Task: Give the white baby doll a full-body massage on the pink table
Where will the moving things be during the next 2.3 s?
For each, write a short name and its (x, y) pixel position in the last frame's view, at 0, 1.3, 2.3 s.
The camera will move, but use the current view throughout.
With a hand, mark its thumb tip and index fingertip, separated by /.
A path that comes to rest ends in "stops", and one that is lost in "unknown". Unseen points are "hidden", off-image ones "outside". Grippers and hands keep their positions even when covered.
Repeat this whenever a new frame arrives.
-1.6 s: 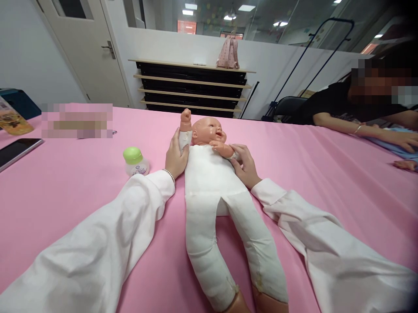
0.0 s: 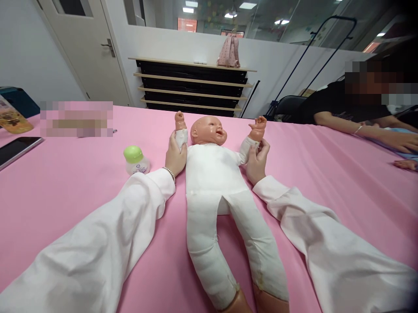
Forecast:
left hand: (185, 144)/(177, 130) (187, 147)/(186, 131) (191, 150)/(201, 138)
right hand: (254, 145)/(258, 138) (241, 148)/(240, 139) (233, 156)/(225, 144)

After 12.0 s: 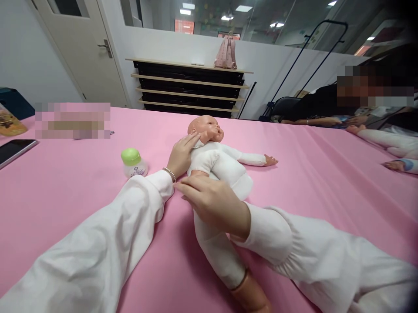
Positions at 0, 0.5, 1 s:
white baby doll: (217, 174) (217, 177) (205, 171)
left hand: (193, 146)/(201, 135) (170, 141)/(161, 131) (166, 135)/(152, 120)

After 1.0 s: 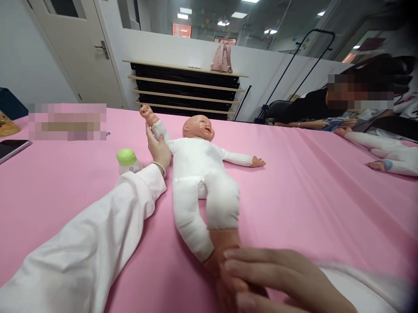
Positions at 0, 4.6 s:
left hand: (161, 136)/(147, 121) (171, 138)/(166, 123)

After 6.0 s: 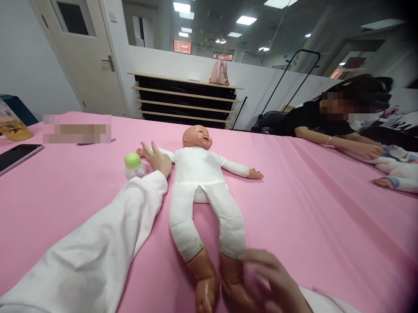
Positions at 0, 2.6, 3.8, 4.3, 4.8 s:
white baby doll: (199, 177) (212, 178) (204, 176) stops
left hand: (164, 157)/(155, 142) (239, 261)/(246, 248) (226, 223)/(236, 216) (252, 248)/(250, 243) (245, 257)/(244, 254)
right hand: (266, 301)/(249, 264) (225, 142)/(227, 132) (203, 156)/(200, 148) (233, 145)/(232, 140) (245, 146)/(243, 145)

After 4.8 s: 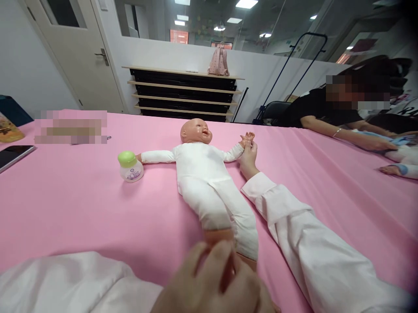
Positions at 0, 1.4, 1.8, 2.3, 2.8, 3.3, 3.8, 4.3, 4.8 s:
left hand: (254, 272)/(252, 265) (255, 269)/(248, 263) (263, 269)/(260, 254) (225, 189)/(232, 186) (241, 231)/(234, 225) (245, 285)/(232, 302) (233, 199)/(241, 197) (225, 191)/(228, 193) (241, 284)/(238, 295)
right hand: (248, 139)/(246, 138) (248, 140)/(246, 141) (245, 137)/(245, 137) (204, 151)/(201, 145) (249, 140)/(246, 142) (251, 141)/(248, 145) (208, 148)/(205, 141) (229, 139)/(227, 134) (251, 142)/(246, 144)

